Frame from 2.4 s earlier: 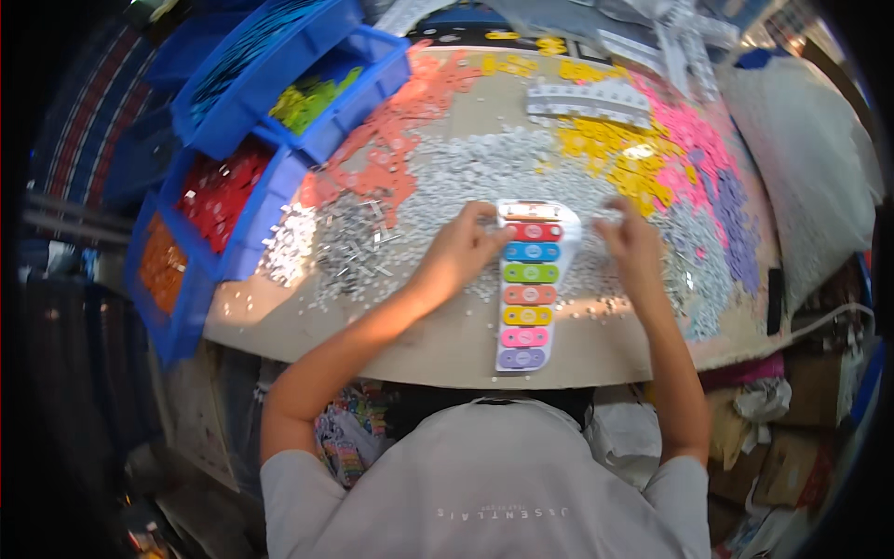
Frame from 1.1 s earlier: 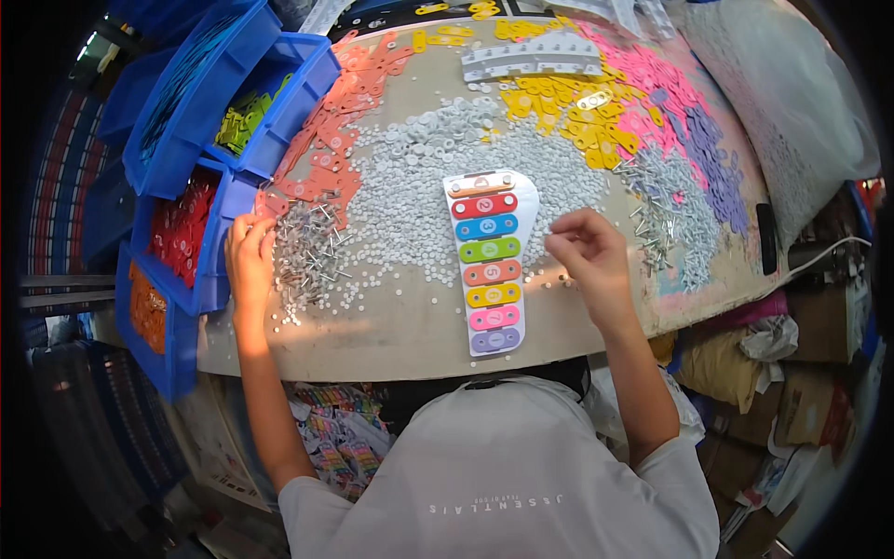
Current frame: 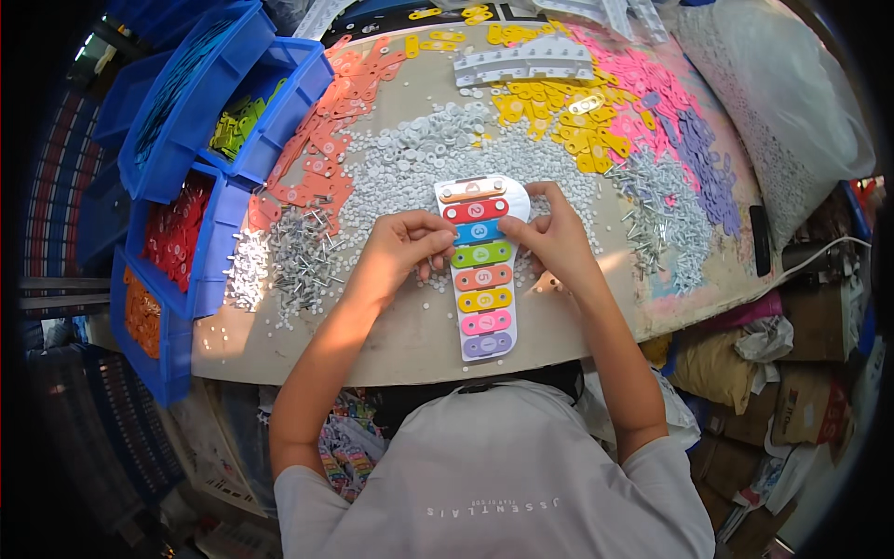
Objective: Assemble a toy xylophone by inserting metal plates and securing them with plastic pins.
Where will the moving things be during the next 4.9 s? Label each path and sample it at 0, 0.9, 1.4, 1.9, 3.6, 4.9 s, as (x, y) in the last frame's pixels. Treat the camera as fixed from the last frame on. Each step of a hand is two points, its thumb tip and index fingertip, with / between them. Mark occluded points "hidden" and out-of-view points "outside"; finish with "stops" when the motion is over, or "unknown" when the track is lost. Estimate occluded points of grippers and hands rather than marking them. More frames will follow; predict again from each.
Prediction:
left hand: (448, 232)/(453, 232) (469, 228)/(448, 207) (459, 239)/(437, 210) (247, 256)/(247, 255) (439, 275)/(444, 269) (477, 254)/(464, 236)
right hand: (499, 222)/(526, 196) (495, 224)/(511, 194) (532, 209)/(542, 183) (689, 227)/(692, 221) (549, 264)/(547, 250) (504, 246)/(518, 254)

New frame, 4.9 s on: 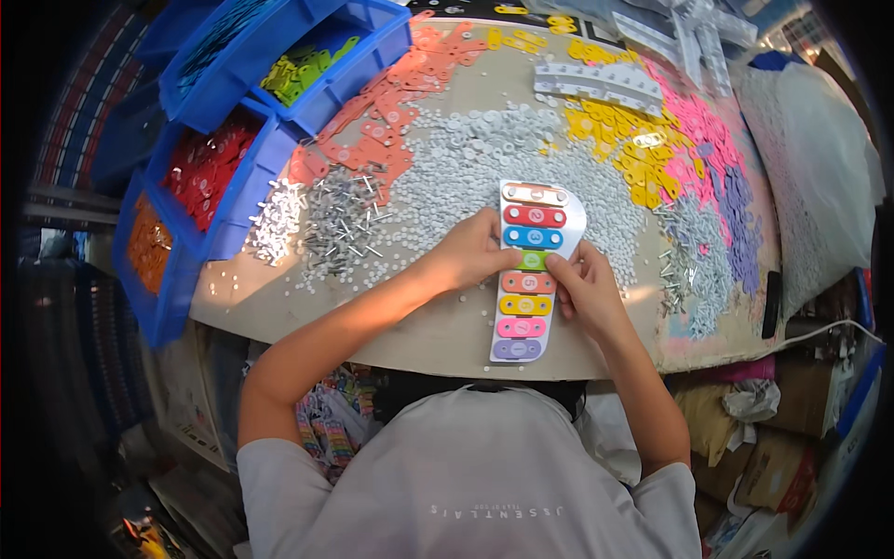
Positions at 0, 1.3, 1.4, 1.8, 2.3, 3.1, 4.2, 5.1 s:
left hand: (517, 258)/(505, 236) (284, 217)/(282, 216) (291, 217)/(286, 217) (292, 215)/(284, 220) (426, 271)/(425, 268) (501, 279)/(503, 277) (514, 275)/(501, 247) (282, 230)/(277, 223)
right hand: (547, 256)/(557, 266) (703, 283)/(701, 277) (702, 282)/(700, 275) (708, 281)/(712, 278) (565, 288)/(574, 284) (548, 281)/(559, 290) (537, 277)/(543, 305) (653, 253)/(654, 245)

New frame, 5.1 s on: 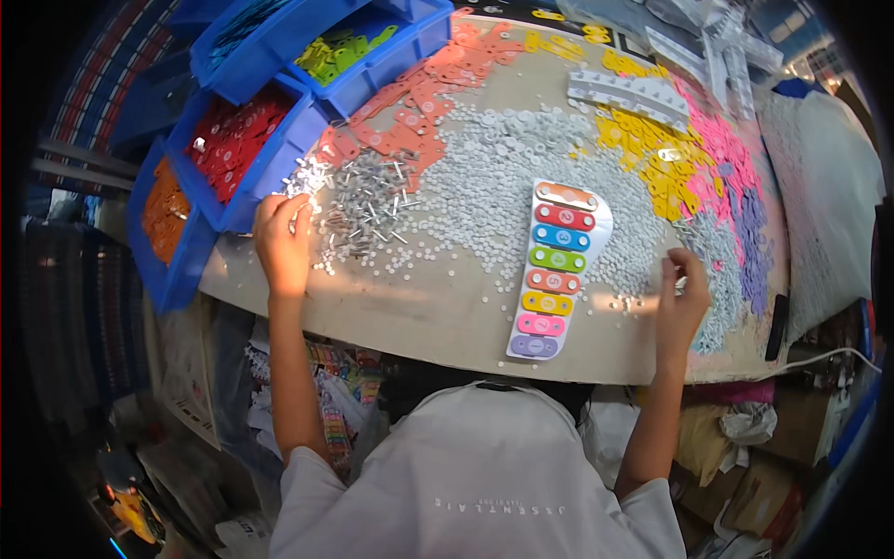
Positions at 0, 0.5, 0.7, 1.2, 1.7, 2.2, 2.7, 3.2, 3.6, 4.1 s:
white plastic pin: hidden hidden hidden hidden hidden hidden hidden hidden (621, 295) (563, 326)
left hand: (305, 209)/(300, 201) (385, 244)/(384, 242) (461, 278)/(455, 277) (521, 298)/(522, 296) (530, 298)/(516, 263) (528, 297)/(515, 267) (482, 306)/(481, 289) (329, 229)/(330, 222) (311, 205)/(305, 198) (305, 208)/(300, 204)
right hand: (670, 263)/(671, 256) (574, 312)/(580, 301) (567, 310)/(575, 301) (560, 306)/(571, 311) (552, 302)/(561, 304) (549, 303)/(568, 303) (701, 226)/(705, 236) (705, 238)/(706, 244) (625, 301)/(631, 297) (562, 337)/(572, 332)

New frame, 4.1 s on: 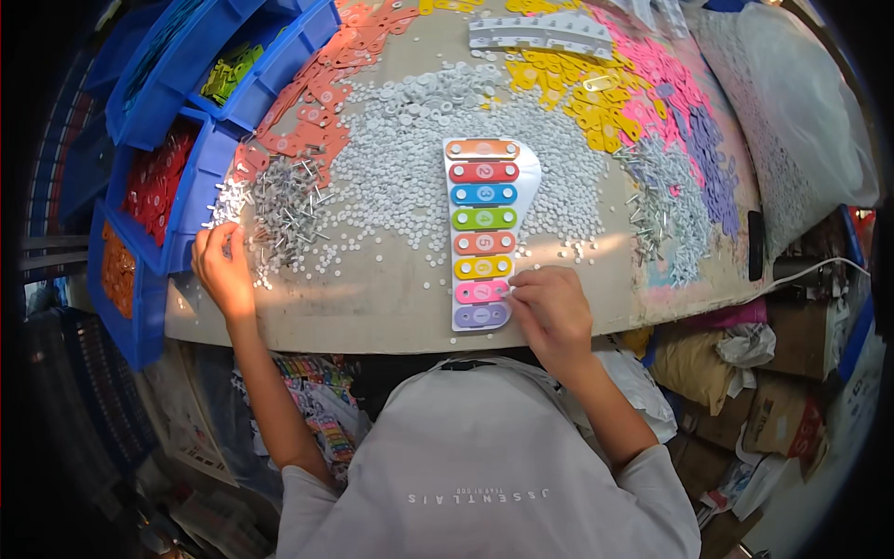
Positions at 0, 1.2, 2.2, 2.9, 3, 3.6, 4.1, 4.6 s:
toy xylophone with colorful plates: (485, 231) (481, 230) (484, 230) (484, 230) (484, 230) (484, 230) (486, 230) (504, 219)
white plastic pin: hidden hidden hidden hidden hidden (377, 285) (469, 319) hidden
left hand: (237, 229)/(231, 226) (465, 295)/(451, 258) (409, 294)/(409, 283) (242, 225)/(240, 218) (249, 220)/(247, 212) (363, 286)/(367, 268) (466, 330)/(466, 321) (498, 307)/(474, 270)
right hand: (514, 301)/(520, 294) (491, 291)/(507, 304) (661, 192)/(659, 179) (659, 203)/(659, 200) (627, 226)/(627, 223) (512, 322)/(507, 315) (501, 314)/(515, 302) (508, 305)/(505, 295)

